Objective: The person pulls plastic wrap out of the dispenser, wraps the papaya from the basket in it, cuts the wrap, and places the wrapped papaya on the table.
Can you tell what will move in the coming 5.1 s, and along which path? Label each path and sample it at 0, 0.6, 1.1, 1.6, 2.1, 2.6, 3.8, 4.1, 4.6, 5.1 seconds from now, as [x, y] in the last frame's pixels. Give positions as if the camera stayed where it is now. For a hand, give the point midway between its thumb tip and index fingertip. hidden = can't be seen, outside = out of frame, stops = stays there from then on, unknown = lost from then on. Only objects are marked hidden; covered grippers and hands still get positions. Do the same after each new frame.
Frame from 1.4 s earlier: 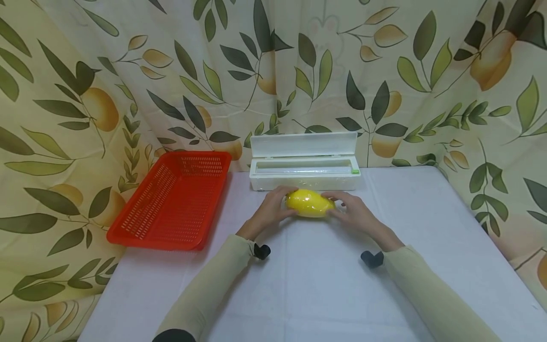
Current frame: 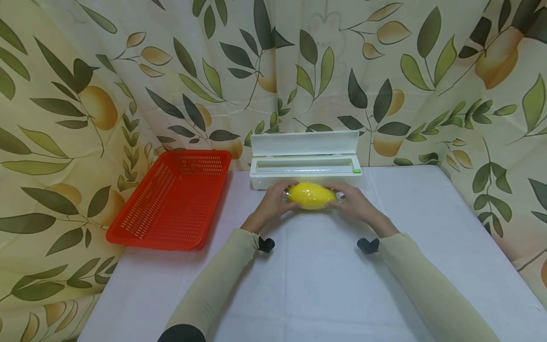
yellow papaya: [311, 196] [311, 196] [311, 196] [311, 196] [312, 196] [313, 196] [315, 197] [325, 198] stops
left hand: [310, 194] [310, 194] [310, 195] [310, 195] [310, 195] [310, 195] [313, 195] [326, 182] [362, 167] [369, 168]
right hand: [334, 195] [334, 195] [341, 189] [356, 172] [360, 171] stops

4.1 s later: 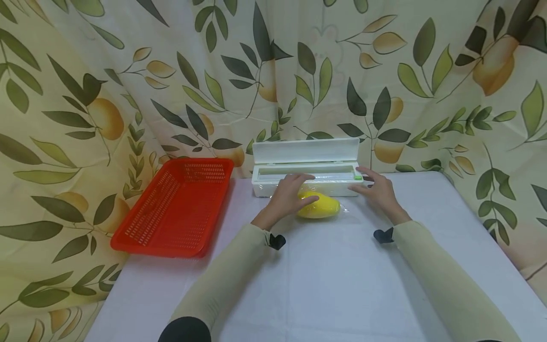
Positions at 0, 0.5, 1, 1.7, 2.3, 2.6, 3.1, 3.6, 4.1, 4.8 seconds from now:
green slide cutter: [358, 178] [358, 178] [358, 178] hidden hidden hidden [349, 179] [346, 179] [342, 179] [337, 179]
left hand: [327, 188] [362, 173] [370, 174] [368, 178] [362, 181] [362, 179] [356, 180] [356, 179] [354, 178] [351, 178]

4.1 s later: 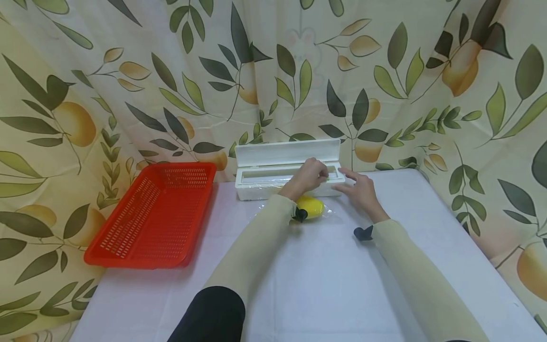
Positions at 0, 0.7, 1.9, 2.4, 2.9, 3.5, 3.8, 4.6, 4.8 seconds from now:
green slide cutter: [325, 180] [321, 179] [271, 181] [251, 182] [238, 183] stops
left hand: [336, 178] [334, 178] [284, 181] [264, 182] [252, 181] stops

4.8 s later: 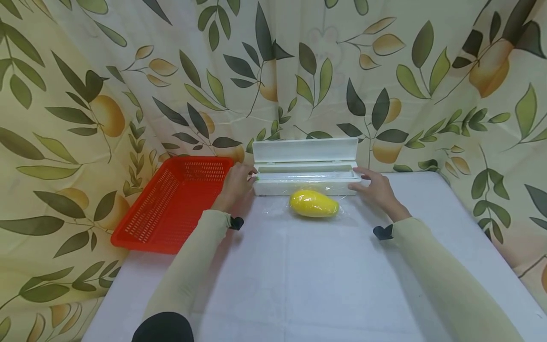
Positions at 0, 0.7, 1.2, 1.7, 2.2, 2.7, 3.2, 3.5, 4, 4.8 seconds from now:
clear plastic wrap sheet: [309, 199] [309, 198] [307, 200] [308, 200] [311, 203] [312, 204] [312, 203] [312, 202] [312, 207] [313, 213]
left hand: [267, 176] [273, 181] [273, 181] [278, 189] [300, 200] [312, 204] [314, 207] [314, 208] [308, 208] [308, 209]
right hand: [361, 177] [361, 182] [362, 184] [356, 191] [342, 202] [337, 207] [337, 210] [337, 211] [330, 218] [328, 226]

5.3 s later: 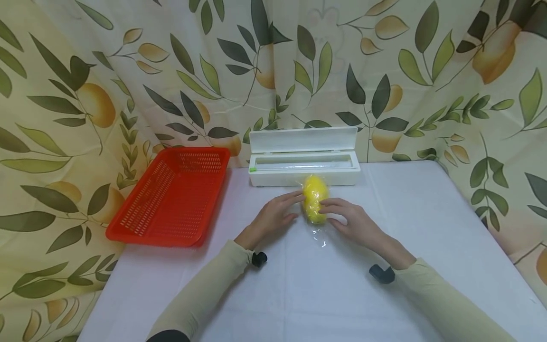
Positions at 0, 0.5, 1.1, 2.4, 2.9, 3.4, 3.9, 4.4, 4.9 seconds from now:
left hand: [311, 207] [322, 217] [320, 214] [323, 219] [325, 219] [325, 218] [323, 218] [321, 212] [318, 208]
right hand: [334, 218] [338, 219] [330, 224] [332, 222] [332, 212] [331, 213] [332, 211] [336, 207] [332, 214]

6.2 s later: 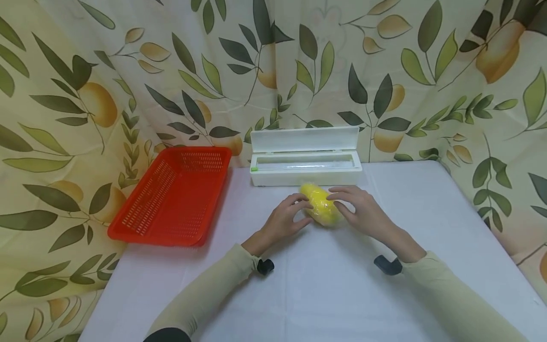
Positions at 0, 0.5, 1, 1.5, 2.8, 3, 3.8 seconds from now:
left hand: [321, 214] [323, 210] [315, 211] [320, 213] [328, 209] [327, 204] [329, 202]
right hand: [342, 203] [344, 213] [337, 222] [338, 219] [328, 205] [331, 206] [335, 205]

